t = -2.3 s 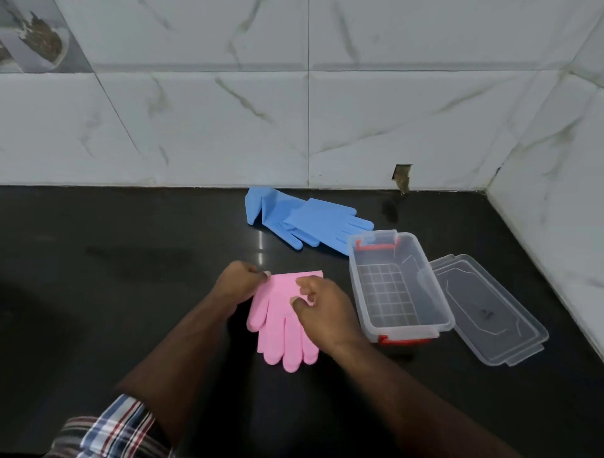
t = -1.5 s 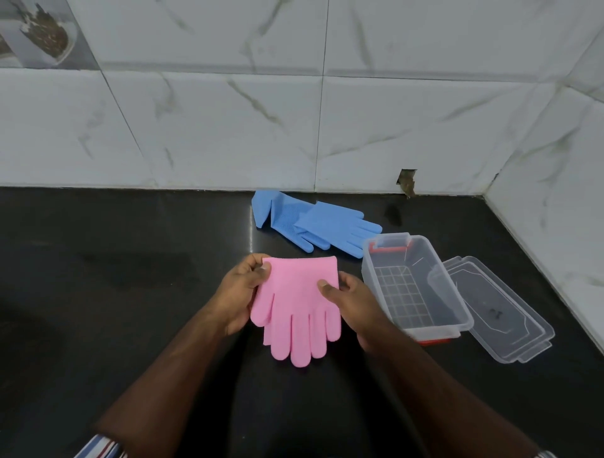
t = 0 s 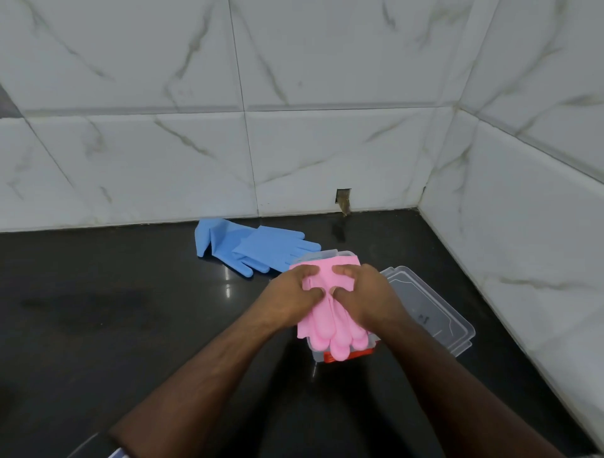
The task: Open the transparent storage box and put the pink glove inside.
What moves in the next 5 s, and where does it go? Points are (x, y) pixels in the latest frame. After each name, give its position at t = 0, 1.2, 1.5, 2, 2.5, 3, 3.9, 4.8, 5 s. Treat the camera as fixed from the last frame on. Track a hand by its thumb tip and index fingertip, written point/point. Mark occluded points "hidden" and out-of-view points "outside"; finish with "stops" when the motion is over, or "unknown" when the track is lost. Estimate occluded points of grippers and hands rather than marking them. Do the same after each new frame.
pink rubber gloves: (329, 307) (326, 306) (328, 306) (329, 308) (329, 311) (330, 305) (324, 287) (380, 297) (396, 300)
transparent storage box with red latches: (338, 312) (338, 312) (338, 312) (338, 312) (338, 312) (338, 312) (338, 312) (383, 304) (403, 303)
left hand: (322, 285)/(318, 264) (330, 311)/(321, 284) (312, 293)/(311, 273) (308, 315)/(305, 293) (317, 312)/(320, 305) (325, 323)/(321, 312) (328, 331)/(327, 324) (382, 303)/(366, 316) (383, 296)/(380, 294)
right hand: (336, 285)/(335, 265) (326, 292)/(326, 287) (340, 301)/(329, 278) (349, 311)/(340, 298) (339, 310)/(333, 299) (342, 310)/(338, 306) (337, 330)/(333, 315) (385, 322)/(392, 312) (403, 322)/(414, 313)

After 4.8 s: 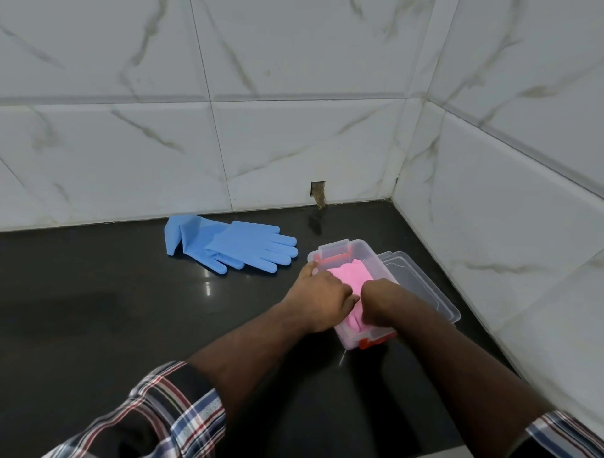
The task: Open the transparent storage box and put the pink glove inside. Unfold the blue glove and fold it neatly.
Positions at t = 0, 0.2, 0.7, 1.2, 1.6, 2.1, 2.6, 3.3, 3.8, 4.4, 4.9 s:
pink rubber gloves: (355, 288) (370, 290) (375, 295) stops
transparent storage box with red latches: (357, 295) (376, 293) (384, 290) stops
blue rubber glove: (253, 246) (253, 246) (248, 243) (234, 273) (254, 287) (256, 309) (261, 320) (221, 317) (216, 325) (193, 345) (187, 351)
left hand: (355, 294)/(340, 307) (356, 287)/(353, 285) (247, 290)/(251, 286) (200, 279)/(197, 272) (239, 296)/(229, 279) (228, 298)/(225, 303) (245, 276)/(260, 266) (186, 341)/(192, 320) (170, 339)/(175, 339) (165, 382)/(170, 382) (200, 292)/(204, 284)
right hand: (360, 312)/(366, 302) (377, 312)/(387, 302) (270, 279)/(268, 281) (233, 332)/(244, 332) (282, 298)/(285, 281) (288, 306)/(292, 299) (293, 311)/(281, 305) (271, 333)/(270, 321) (308, 310)/(300, 300) (309, 323)/(302, 312) (254, 321)/(255, 311)

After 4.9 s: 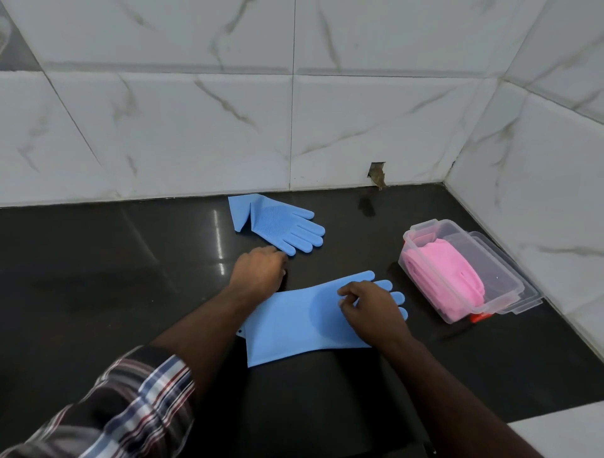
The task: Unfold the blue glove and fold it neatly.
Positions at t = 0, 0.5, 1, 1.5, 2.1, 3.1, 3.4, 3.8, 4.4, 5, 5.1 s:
blue rubber glove: (316, 319) (333, 326) stops
blue rubber glove: (276, 221) (281, 222) (290, 249) (289, 246) (321, 264) (326, 304) (323, 303) (317, 289) (326, 293) (322, 311) (321, 311)
left hand: (282, 267)/(282, 260) (294, 242)/(290, 246) (273, 249)/(279, 240) (311, 245)/(318, 229) (329, 246)/(321, 245) (274, 297)/(271, 291) (252, 312)/(246, 288) (254, 295)/(254, 279) (268, 314)/(273, 312) (255, 300)/(247, 311) (259, 298)/(255, 307)
right hand: (344, 295)/(340, 286) (354, 298)/(351, 288) (343, 292)/(337, 284) (357, 305)/(352, 296) (349, 263)/(354, 228) (376, 339)/(366, 315) (365, 338)/(351, 318) (354, 313)/(349, 306) (394, 269)/(389, 262) (377, 284)/(395, 267) (378, 283)/(385, 269)

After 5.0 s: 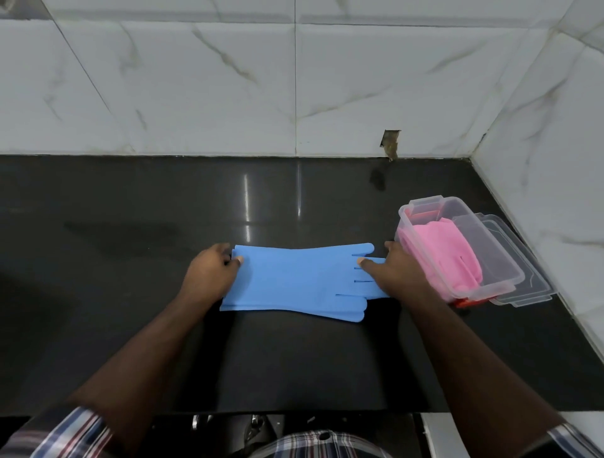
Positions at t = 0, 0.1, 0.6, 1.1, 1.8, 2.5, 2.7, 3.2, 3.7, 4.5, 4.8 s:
blue rubber glove: (302, 277) (302, 277) (281, 253) (283, 253) stops
left hand: (237, 258)/(228, 267) (242, 257)/(237, 265) (210, 239)/(198, 227) (245, 279)/(247, 276) (215, 258)/(215, 246) (211, 244)/(212, 238) (208, 241)/(212, 244) (254, 253)/(253, 239) (266, 261)/(258, 235) (210, 239)/(211, 244) (213, 237)/(206, 246)
right hand: (362, 257)/(388, 243) (364, 256)/(377, 244) (347, 231)/(351, 213) (329, 271)/(340, 277) (352, 244)/(357, 246) (354, 244)/(367, 237) (356, 250)/(366, 238) (309, 239)/(311, 217) (293, 250)/(302, 225) (239, 257)/(239, 232) (226, 269)/(227, 251)

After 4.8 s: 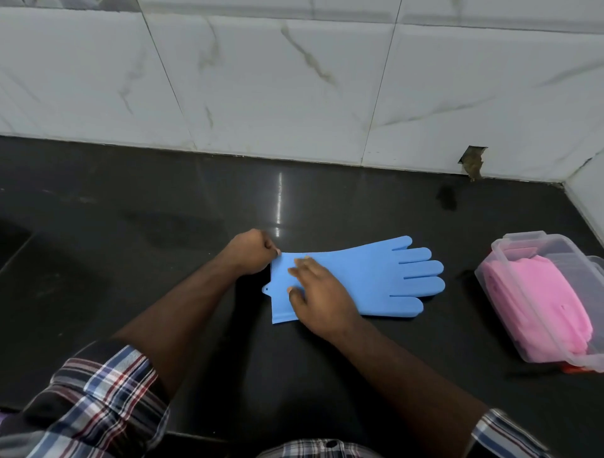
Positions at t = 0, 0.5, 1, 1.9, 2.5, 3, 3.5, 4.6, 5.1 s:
blue rubber glove: (352, 280) (349, 280) (347, 281) (356, 281) (362, 280) (373, 282) (373, 281) (381, 284) (372, 286)
left hand: (276, 250)/(268, 258) (270, 258)/(271, 257) (267, 262)/(273, 259) (279, 234)/(287, 231) (375, 232)/(377, 232) (384, 235)/(377, 241) (367, 223)/(352, 241) (359, 270)/(359, 254) (360, 272)/(355, 251)
right hand: (292, 288)/(292, 267) (270, 319)/(279, 310) (268, 334)/(283, 324) (295, 290)/(285, 283) (394, 301)/(389, 291) (406, 309)/(401, 294) (402, 276)/(406, 274) (415, 282)/(405, 260) (376, 276)/(374, 251)

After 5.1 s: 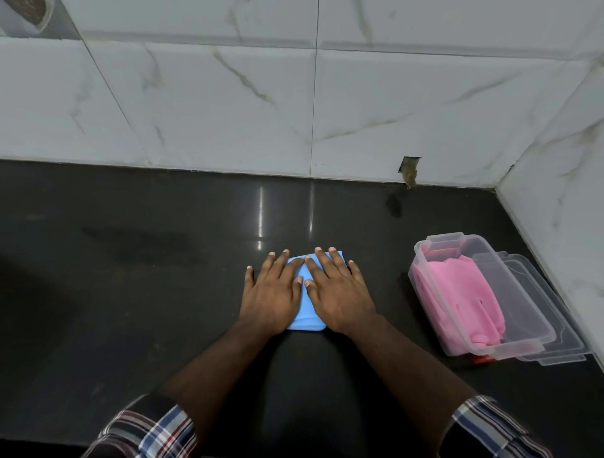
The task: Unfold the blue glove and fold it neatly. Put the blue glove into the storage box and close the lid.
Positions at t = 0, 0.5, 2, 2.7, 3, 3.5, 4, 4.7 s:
transparent storage box with red latches: (479, 297) (479, 297) (421, 295) (420, 327) stops
blue rubber glove: (306, 291) (305, 293) (304, 285) (308, 282) (308, 275) (333, 258) (396, 276) (389, 282)
left hand: (296, 278)/(295, 258) (297, 280)/(295, 256) (375, 266)/(367, 261) (278, 282)/(259, 268) (286, 275)/(285, 271) (315, 229)/(327, 230) (384, 251)/(367, 240) (389, 284)/(385, 255)
right hand: (311, 281)/(311, 257) (311, 286)/(312, 260) (417, 272)/(430, 253) (277, 327)/(284, 293) (294, 311)/(295, 278) (362, 233)/(353, 217) (413, 266)/(428, 234) (396, 274)/(407, 240)

